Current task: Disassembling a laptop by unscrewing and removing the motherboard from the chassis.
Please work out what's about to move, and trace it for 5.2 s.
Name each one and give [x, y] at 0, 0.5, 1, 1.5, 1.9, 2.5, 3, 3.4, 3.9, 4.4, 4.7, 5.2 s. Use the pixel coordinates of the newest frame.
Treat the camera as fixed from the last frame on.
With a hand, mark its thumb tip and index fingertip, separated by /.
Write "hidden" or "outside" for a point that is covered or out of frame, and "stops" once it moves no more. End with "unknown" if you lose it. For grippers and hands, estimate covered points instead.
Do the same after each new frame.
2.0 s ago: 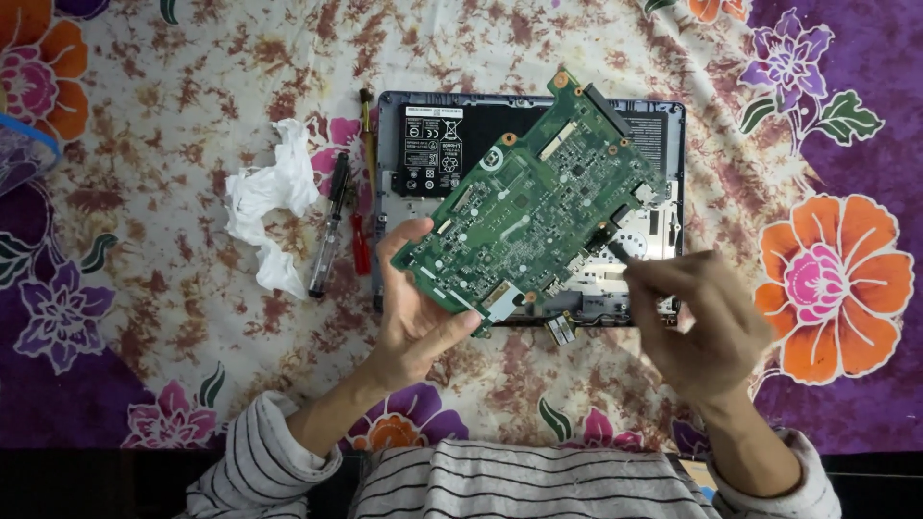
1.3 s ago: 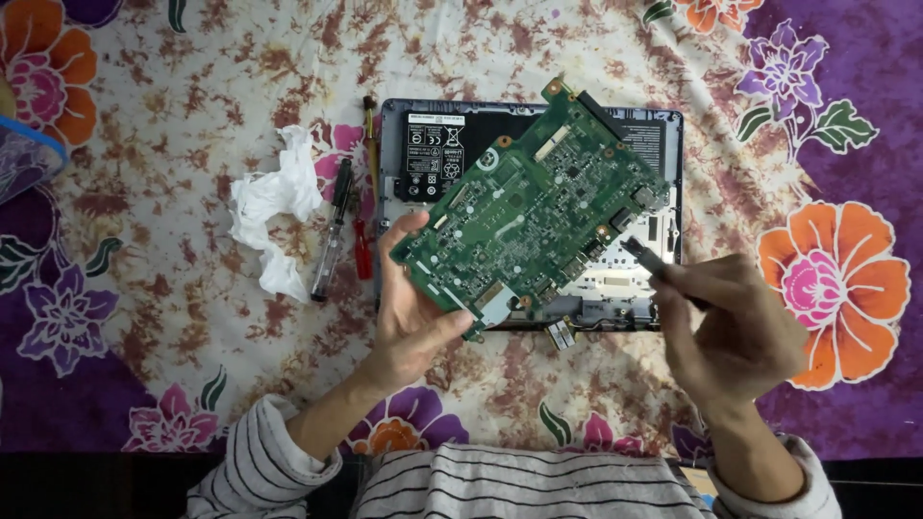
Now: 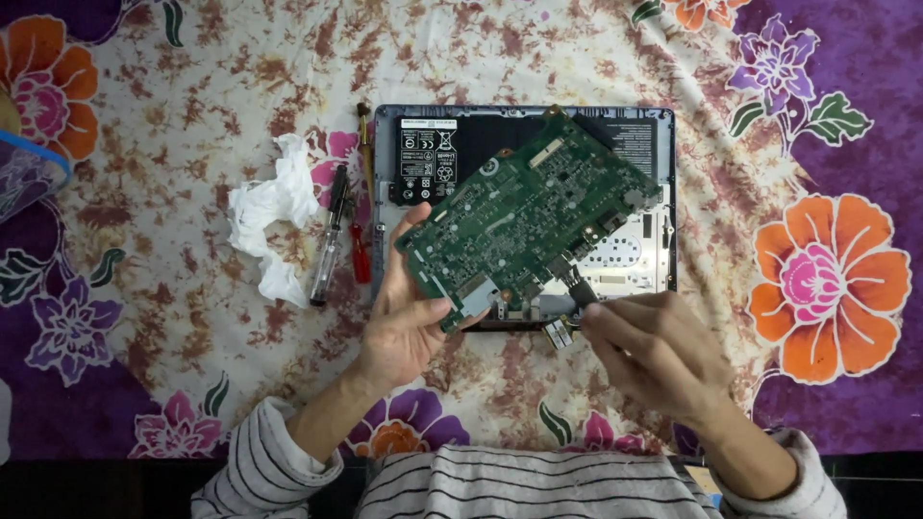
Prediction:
green laptop motherboard: [528, 219] [528, 220] [531, 221] [529, 223] [524, 217] [532, 222] [525, 220] [528, 225] [537, 235] stops
small black brush: [587, 300] [593, 301] [631, 282] [636, 276] [639, 271] [664, 272] [618, 293] [652, 296] [640, 293] [641, 291] [666, 309] [640, 290]
left hand: [450, 304]/[421, 207] [450, 307]/[421, 207] [451, 309]/[426, 207] [449, 309]/[424, 208] [453, 312]/[418, 209] [460, 329]/[414, 239] [457, 317]/[411, 233] [446, 287]/[417, 220] [455, 295]/[426, 225] stops
right hand: [595, 317]/[591, 334] [617, 313]/[606, 340] [646, 289]/[643, 299] [660, 287]/[649, 309] [653, 291]/[642, 310] [675, 278]/[682, 288] [633, 304]/[636, 312] [660, 301]/[666, 313] [652, 301]/[656, 311] [654, 297]/[654, 310] [675, 323]/[689, 328] [650, 297]/[650, 307]

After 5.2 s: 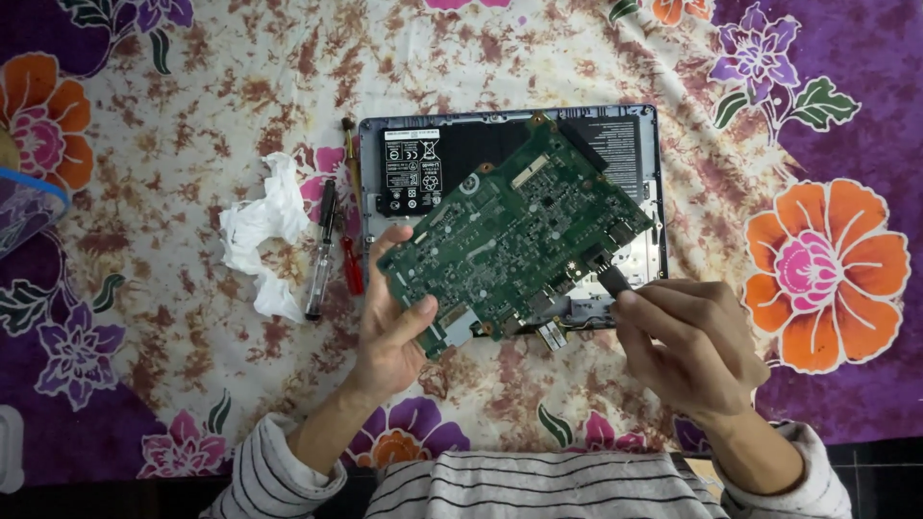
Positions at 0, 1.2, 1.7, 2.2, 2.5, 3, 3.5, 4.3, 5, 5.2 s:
green laptop motherboard: [515, 236] [514, 239] [505, 237] [501, 240] [504, 242] [501, 241] [500, 236] [497, 246] [471, 250] [456, 247]
small black brush: [619, 287] [639, 307] [660, 267] [649, 262] [663, 259] [657, 262] [636, 269] [644, 276] [530, 347] [600, 293]
left hand: [437, 300]/[405, 233] [433, 297]/[406, 228] [439, 311]/[391, 256] [437, 319]/[396, 281] [440, 320]/[402, 284] [442, 322]/[397, 280] [439, 310]/[392, 246] [433, 309]/[407, 266] [452, 348]/[431, 312] [449, 324]/[419, 350]
right hand: [630, 293]/[629, 304] [649, 318]/[659, 325] [670, 266]/[680, 270] [653, 261]/[657, 280] [662, 257]/[673, 267] [659, 259]/[669, 269] [657, 276]/[655, 298] [662, 291]/[655, 304] [538, 356]/[532, 342] [600, 295]/[610, 290]

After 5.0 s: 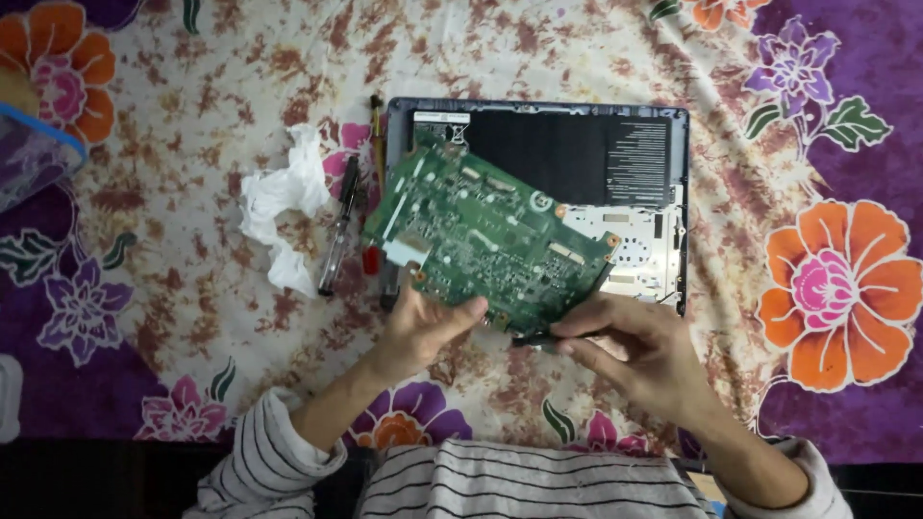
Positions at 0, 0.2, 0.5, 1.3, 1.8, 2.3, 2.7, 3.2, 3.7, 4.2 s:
green laptop motherboard: [487, 239] [476, 234] [474, 221] [476, 216] [470, 213] [468, 217] [476, 221] [475, 219] stops
small black brush: [548, 339] [625, 290] [569, 329] [604, 273] [581, 298] [612, 302] [578, 315] [598, 296] [575, 336] [589, 294]
left hand: [460, 337]/[442, 298] [463, 310]/[429, 334] [458, 291]/[415, 219] [462, 292]/[433, 231] [461, 289]/[407, 217] [456, 295]/[402, 221] [465, 295]/[413, 220] [467, 298]/[418, 224] [460, 294]/[418, 229] [459, 293]/[402, 223]
right hand: [555, 349]/[551, 334] [625, 292]/[636, 287] [580, 353]/[582, 363] [610, 275]/[615, 285] [574, 319]/[576, 312] [611, 314]/[620, 305] [579, 331]/[578, 319] [610, 300]/[610, 313] [587, 350]/[583, 354] [602, 299]/[596, 310]

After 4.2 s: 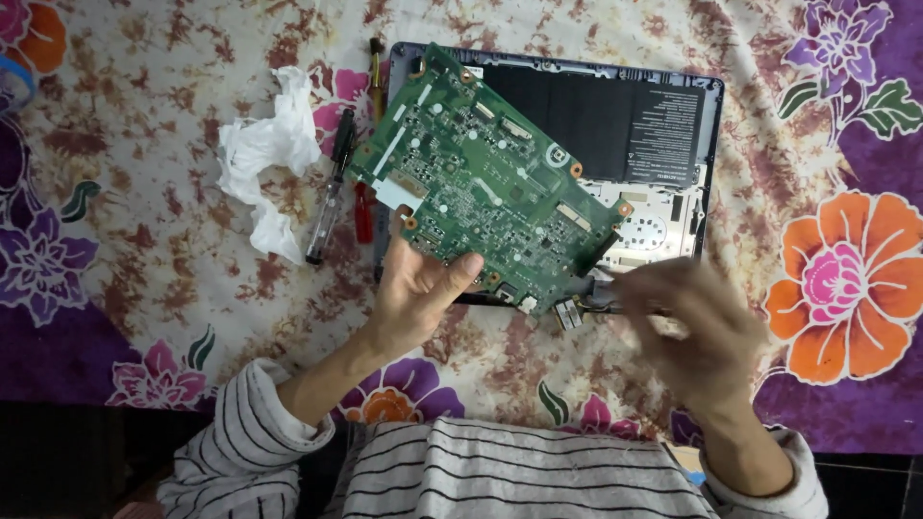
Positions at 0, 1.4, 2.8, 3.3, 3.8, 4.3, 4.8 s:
green laptop motherboard: [486, 185] [494, 194] [506, 201] [519, 206] stops
small black brush: [611, 281] [612, 293] [569, 324] [558, 307] [571, 307] [590, 299] [590, 288]
left hand: [469, 270]/[409, 189] [471, 282]/[426, 195] [490, 288]/[479, 244] [492, 290]/[470, 293] [489, 290]/[481, 284] [491, 290]/[488, 277] [489, 292]/[479, 282]
right hand: [625, 287]/[619, 299] [613, 305]/[625, 304] [578, 341]/[579, 339] [566, 325]/[565, 316] [581, 321]/[584, 323] [598, 306]/[596, 310] [599, 299]/[599, 299]

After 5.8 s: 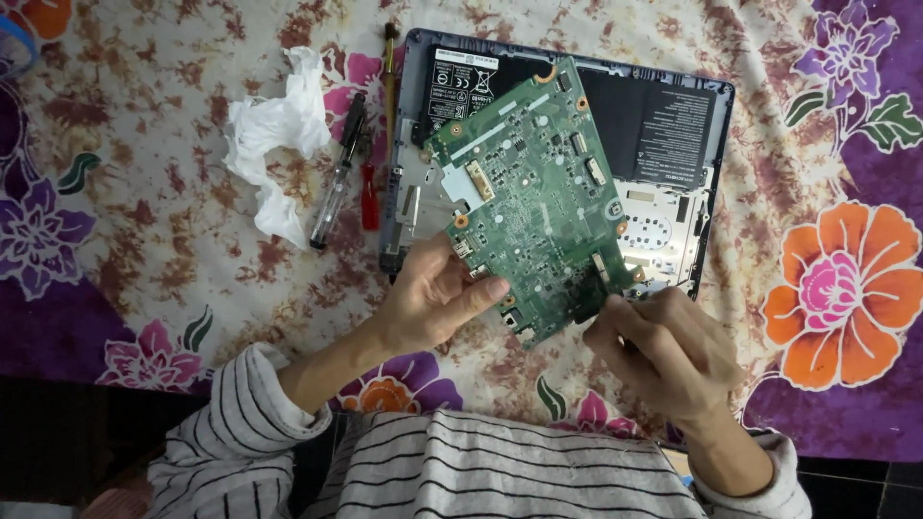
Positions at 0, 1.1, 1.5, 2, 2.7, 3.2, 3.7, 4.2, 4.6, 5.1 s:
green laptop motherboard: [532, 202] [523, 195] [522, 193] [520, 195] [516, 186] [527, 204] [529, 224] [529, 231] [527, 227] [528, 218]
small black brush: [600, 298] [606, 287] [609, 280] [604, 282] [597, 282] [619, 293] [586, 300] [582, 308] [586, 302] [575, 314]
left hand: [501, 288]/[500, 271] [487, 289]/[494, 249] [494, 288]/[500, 244] [484, 285]/[489, 251] [489, 275]/[496, 231] [471, 239]/[467, 189] [461, 237]/[458, 258] [466, 240]/[475, 247] [463, 239]/[460, 256] [457, 236]/[456, 257]
right hand: [615, 296]/[609, 314] [614, 294]/[610, 318] [610, 294]/[609, 309] [615, 292]/[608, 315] [607, 292]/[603, 308] [638, 292]/[637, 310] [600, 317]/[600, 315] [597, 328]/[597, 329] [600, 321]/[601, 320] [609, 344]/[604, 357]

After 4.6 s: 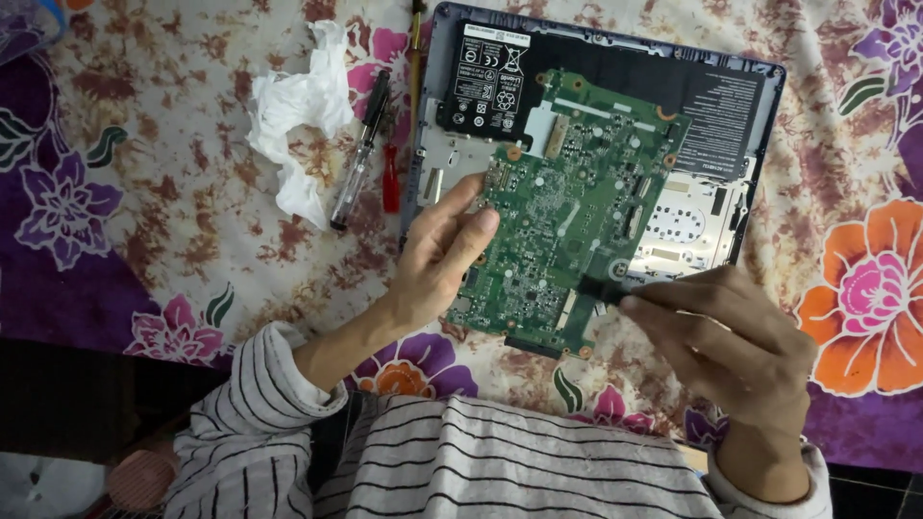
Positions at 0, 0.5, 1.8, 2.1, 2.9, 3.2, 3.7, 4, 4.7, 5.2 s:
green laptop motherboard: [557, 213] [557, 205] [557, 197] [565, 210] [571, 223] [575, 231] [572, 234] [571, 234] [562, 235] [558, 243]
small black brush: [616, 294] [602, 306] [624, 303] [681, 265] [673, 265] [686, 256] [664, 278] [668, 272] [689, 275] [667, 292]
left hand: [489, 224]/[484, 241] [482, 220]/[480, 242] [489, 220]/[507, 176] [500, 233]/[509, 227] [512, 245]/[533, 216] [508, 249]/[512, 254] [505, 250]/[500, 266] [507, 251]/[526, 234] [492, 245]/[484, 271] [483, 240]/[511, 215]
right hand: [630, 315]/[631, 314] [638, 339]/[632, 352] [642, 325]/[644, 343] [683, 272]/[692, 285] [660, 286]/[683, 278] [689, 281]/[712, 269] [671, 301]/[679, 284] [671, 290]/[684, 284] [718, 296]/[710, 298] [683, 321]/[679, 319]

